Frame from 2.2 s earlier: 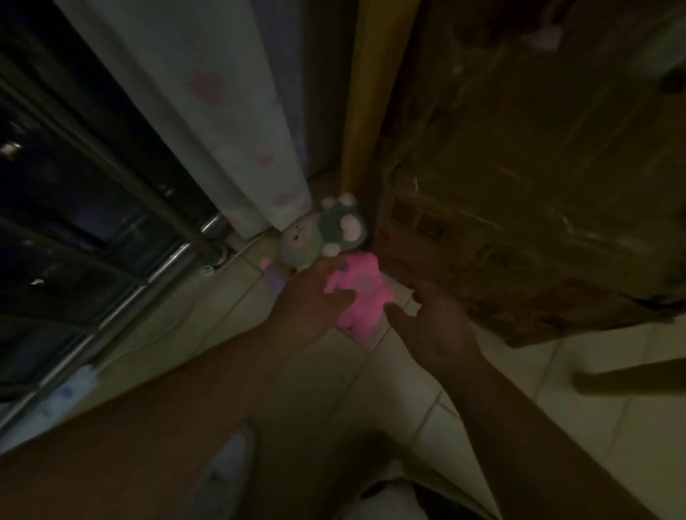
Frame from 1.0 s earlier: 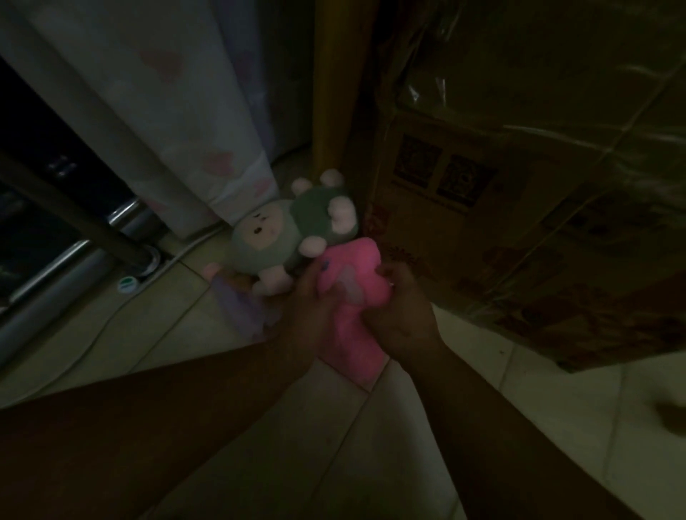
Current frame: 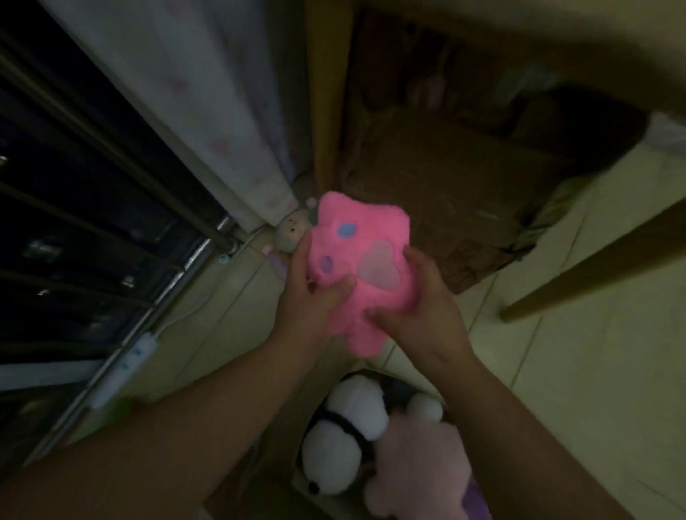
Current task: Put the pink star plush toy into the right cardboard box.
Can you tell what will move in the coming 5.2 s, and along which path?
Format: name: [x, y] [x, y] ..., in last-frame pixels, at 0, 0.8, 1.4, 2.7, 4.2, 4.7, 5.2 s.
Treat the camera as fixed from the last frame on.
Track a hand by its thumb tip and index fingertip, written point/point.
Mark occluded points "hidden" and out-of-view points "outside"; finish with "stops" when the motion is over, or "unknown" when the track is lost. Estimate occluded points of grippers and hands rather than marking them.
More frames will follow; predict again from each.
bright pink star plush toy: [359, 268] hidden hidden hidden outside outside outside
left hand: [354, 280]/[321, 233] outside/[190, 385] unknown

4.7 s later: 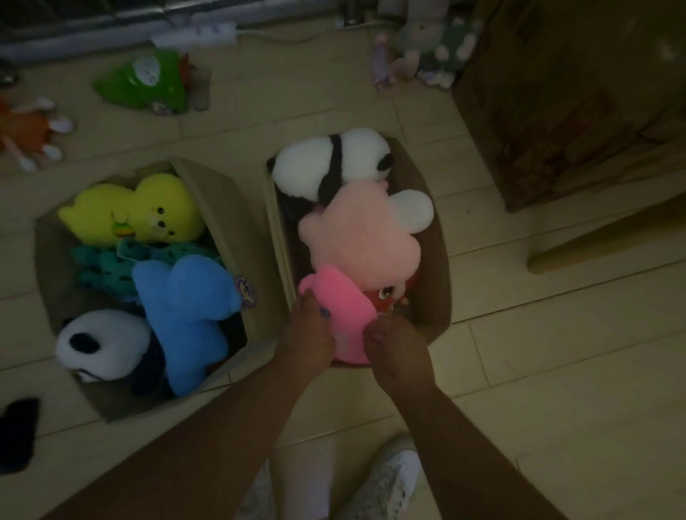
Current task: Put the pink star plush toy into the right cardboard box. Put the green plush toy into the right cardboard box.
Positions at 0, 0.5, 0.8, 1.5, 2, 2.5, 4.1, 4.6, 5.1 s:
pale green plush toy with pink face: [435, 45] [435, 45] [435, 45] [435, 45] [435, 45] [435, 45] [436, 37] [431, 29] [425, 20]
left hand: [329, 323]/[321, 289] [387, 224]/[363, 60] unknown
right hand: [369, 337]/[360, 334] [552, 174]/[517, 139] unknown

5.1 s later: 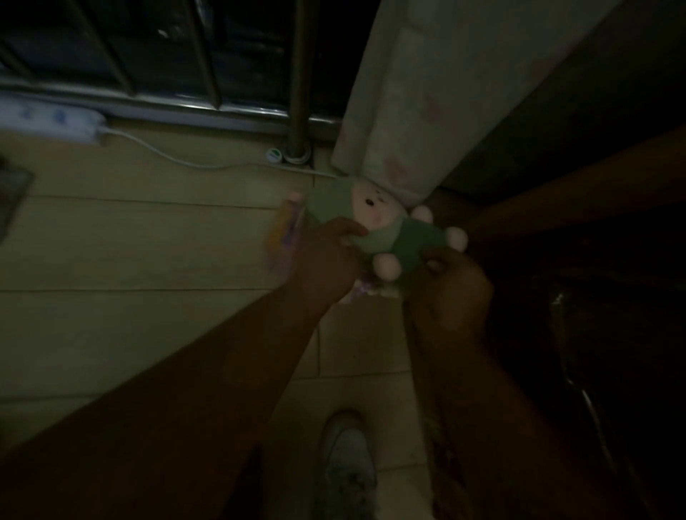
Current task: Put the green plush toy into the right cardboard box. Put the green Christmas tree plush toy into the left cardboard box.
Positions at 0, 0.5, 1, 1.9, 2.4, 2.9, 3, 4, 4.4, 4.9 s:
pale green plush toy with pink face: [378, 227] hidden hidden hidden outside outside outside hidden hidden hidden
right hand: [426, 264]/[424, 250] outside/[306, 417] unknown

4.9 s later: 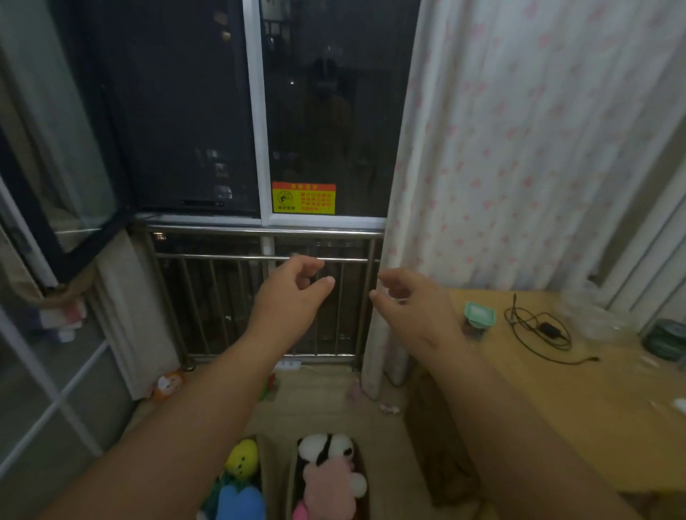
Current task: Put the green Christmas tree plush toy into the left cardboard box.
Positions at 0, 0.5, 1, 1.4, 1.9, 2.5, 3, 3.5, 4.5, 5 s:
green Christmas tree plush toy: [269, 384] [269, 384] [269, 384] [269, 384] [269, 384] [269, 384] [269, 384] [269, 384] [250, 377] [250, 375]
left hand: [329, 274]/[324, 261] [339, 272]/[332, 261] [304, 278]/[296, 271] [278, 265]/[271, 259] [270, 254]/[264, 250] [277, 253]/[272, 254] [281, 259]/[274, 259] [256, 292]/[251, 293] [262, 376]/[243, 387] [260, 386]/[245, 386]
right hand: [374, 286]/[378, 270] [376, 284]/[376, 268] [337, 283]/[334, 269] [307, 265]/[305, 254] [290, 253]/[288, 246] [290, 250]/[284, 248] [297, 254]/[289, 251] [271, 289]/[265, 288] [259, 379]/[254, 375] [258, 385]/[250, 375]

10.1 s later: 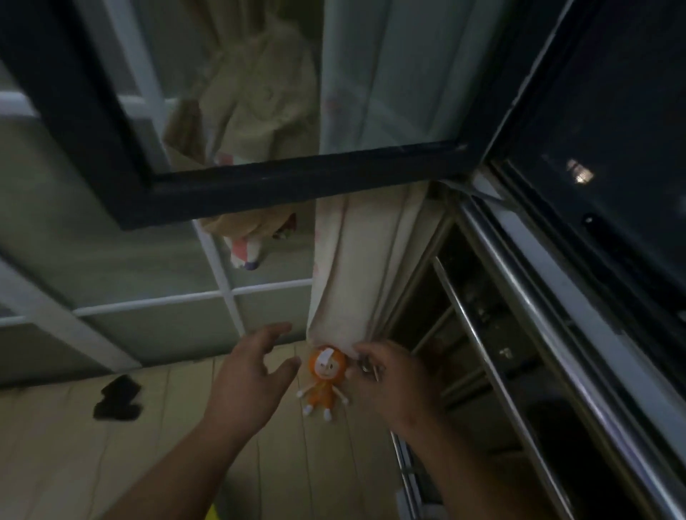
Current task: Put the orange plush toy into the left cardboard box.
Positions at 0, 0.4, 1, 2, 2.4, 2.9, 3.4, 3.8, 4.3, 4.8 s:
orange plush doll: [325, 378] [325, 378] [325, 379] [313, 391] [309, 390] [289, 409] [263, 468] outside outside outside
left hand: [298, 357]/[293, 323] [318, 380]/[315, 361] [318, 399]/[313, 378] [308, 408]/[308, 402] [309, 415]/[305, 400] [287, 442]/[281, 423] [267, 513]/[254, 490] outside outside outside
right hand: [350, 366]/[349, 345] [333, 378]/[336, 366] [324, 397]/[329, 386] [313, 405]/[318, 395] [310, 406]/[316, 393] [289, 433]/[297, 412] [268, 502]/[276, 470] outside outside outside

